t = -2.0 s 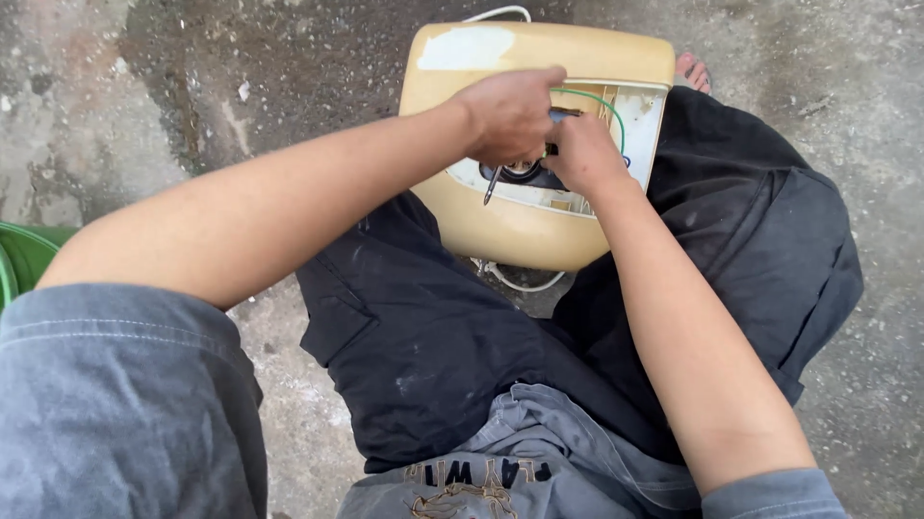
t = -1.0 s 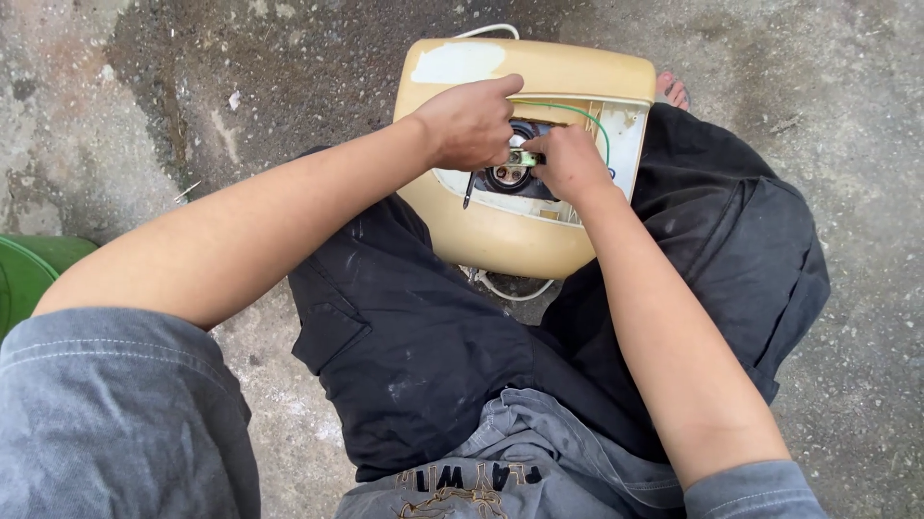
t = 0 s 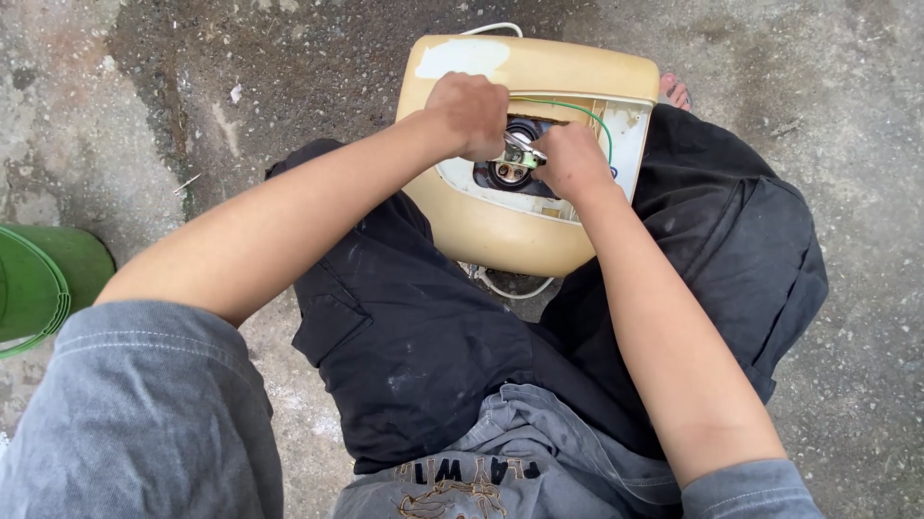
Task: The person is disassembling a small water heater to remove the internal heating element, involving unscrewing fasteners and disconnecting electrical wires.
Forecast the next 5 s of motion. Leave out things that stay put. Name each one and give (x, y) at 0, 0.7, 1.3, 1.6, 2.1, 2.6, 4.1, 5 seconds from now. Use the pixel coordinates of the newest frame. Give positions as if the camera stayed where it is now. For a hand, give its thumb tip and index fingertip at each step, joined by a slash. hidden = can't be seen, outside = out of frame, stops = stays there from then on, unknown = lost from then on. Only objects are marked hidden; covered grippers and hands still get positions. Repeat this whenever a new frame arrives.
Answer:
metal screwdriver: (515, 143) (485, 184) (484, 184) (497, 156) (507, 166) (470, 180) (463, 183) (512, 146)
left hand: (480, 132)/(474, 133) (497, 144)/(479, 148) (503, 144)/(477, 147) (484, 128)/(476, 118) (493, 125)/(482, 127) (493, 142)/(471, 145) (491, 153)/(473, 155) (476, 138)/(468, 134)

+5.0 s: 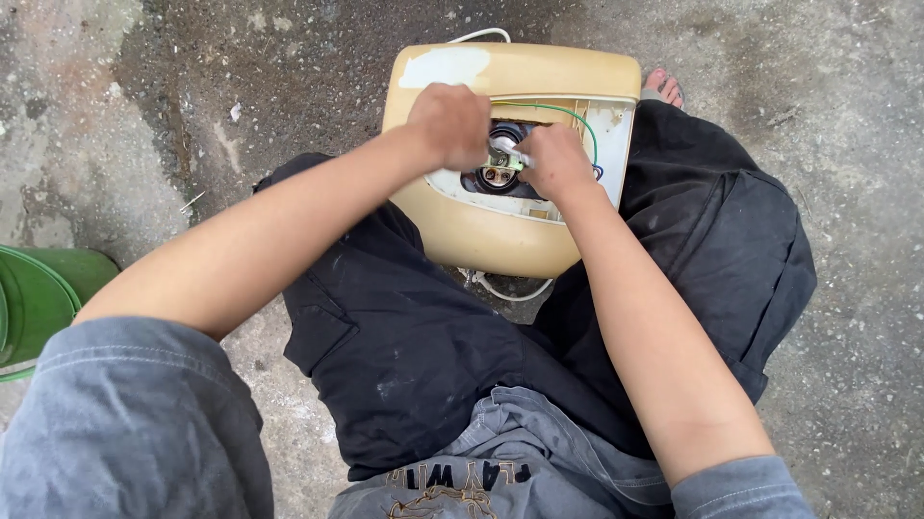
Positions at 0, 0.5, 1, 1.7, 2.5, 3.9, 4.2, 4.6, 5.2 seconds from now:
metal screwdriver: (501, 148) (467, 189) (459, 190) (474, 188) (497, 174) (465, 195) (463, 195) (490, 174) (494, 186)

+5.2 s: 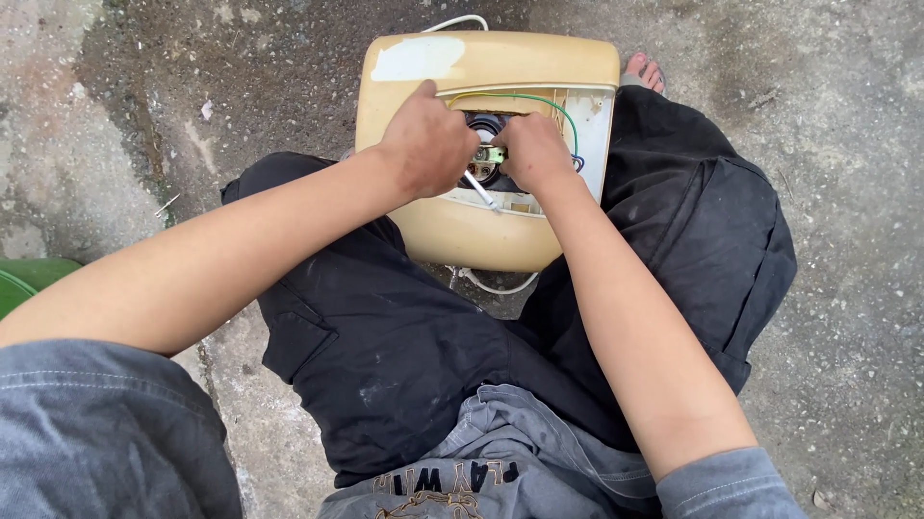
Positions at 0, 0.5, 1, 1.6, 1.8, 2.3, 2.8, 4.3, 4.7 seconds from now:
metal screwdriver: (475, 185) (458, 182) (448, 202) (452, 200) (451, 194) (451, 189) (477, 167) (460, 172) (477, 167)
left hand: (452, 146)/(439, 153) (451, 145)/(429, 152) (462, 153)/(438, 159) (467, 151)/(447, 156) (462, 140)/(441, 148) (465, 134)/(439, 142) (446, 141)/(435, 135) (459, 124)/(443, 125) (446, 132)/(436, 131)

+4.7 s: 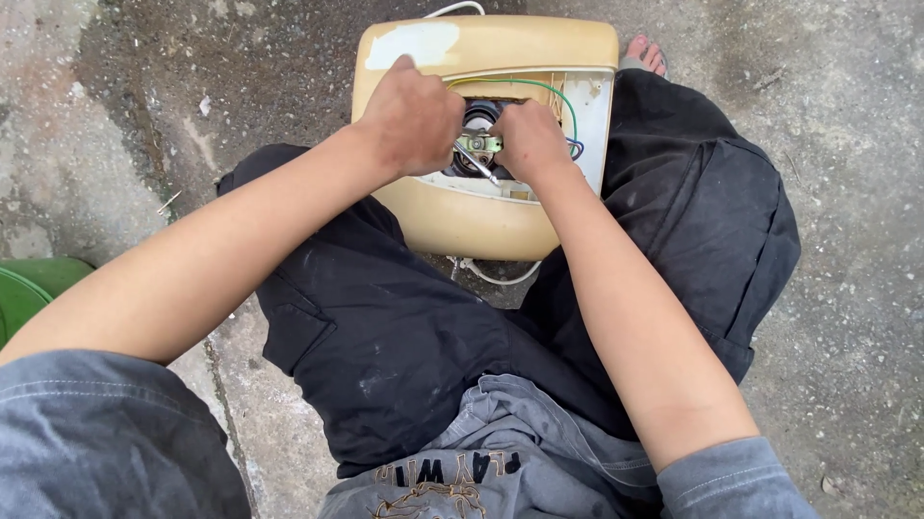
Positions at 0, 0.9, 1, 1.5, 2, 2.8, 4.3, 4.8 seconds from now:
metal screwdriver: (472, 160) (440, 183) (438, 181) (476, 137) (434, 184) (475, 155) (479, 165) (431, 187)

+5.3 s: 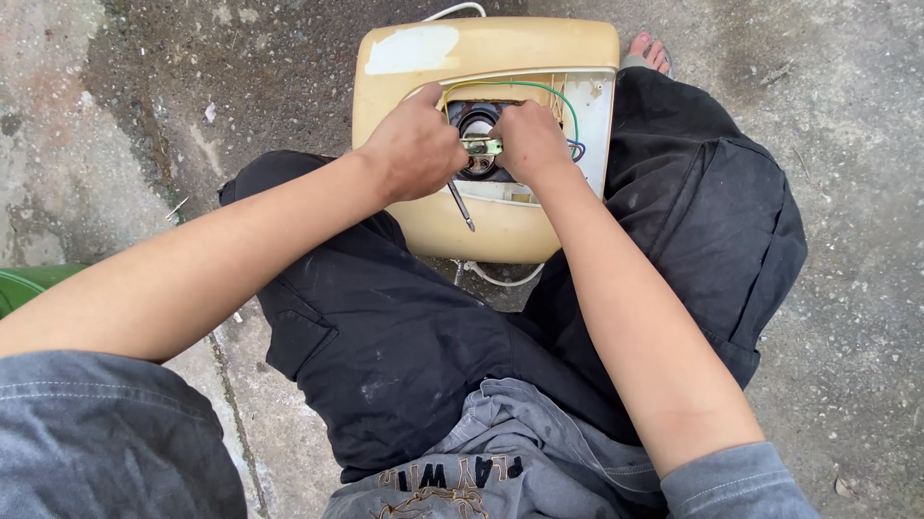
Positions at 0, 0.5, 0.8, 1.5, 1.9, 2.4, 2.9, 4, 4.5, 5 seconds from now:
metal screwdriver: (458, 198) (462, 196) (434, 195) (448, 197) (479, 143) (444, 196) (478, 163) (441, 195) (470, 143) (441, 195)
left hand: (446, 149)/(429, 159) (451, 145)/(432, 153) (448, 143)/(425, 147) (465, 146)/(448, 150) (437, 138)/(427, 145) (447, 141)/(427, 149) (443, 146)/(430, 149) (458, 146)/(435, 151) (441, 142)/(427, 143) (446, 143)/(423, 152)

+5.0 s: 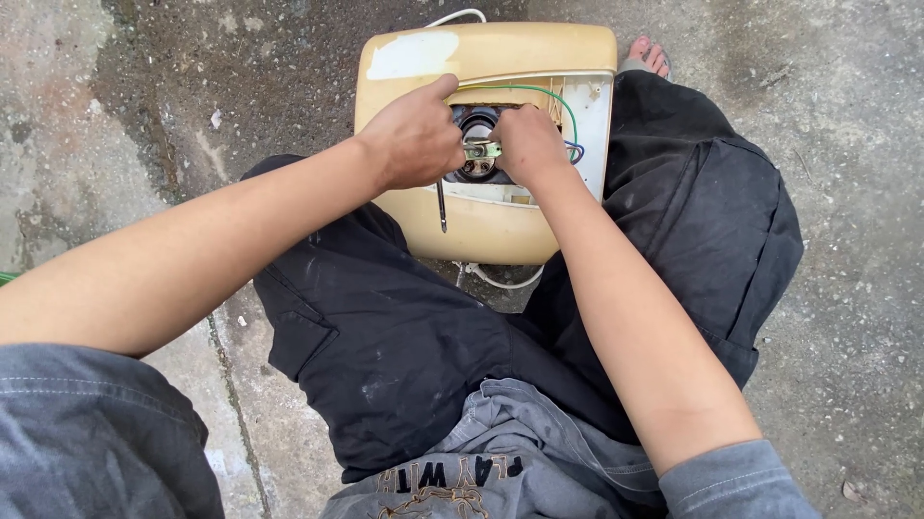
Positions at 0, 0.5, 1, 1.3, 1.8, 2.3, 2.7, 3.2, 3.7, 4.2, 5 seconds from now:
metal screwdriver: (440, 198) (476, 152) (443, 196) (445, 197) (475, 140) (446, 203) (478, 179) (477, 194) (444, 204) (458, 195) (437, 197)
left hand: (445, 145)/(421, 155) (438, 147)/(426, 147) (445, 141)/(426, 149) (447, 140)/(428, 148) (439, 140)/(428, 150) (451, 150)/(428, 157) (450, 143)/(436, 146) (447, 159)/(432, 167) (455, 157)/(437, 161) (428, 156)/(414, 159) (407, 161)/(409, 164)

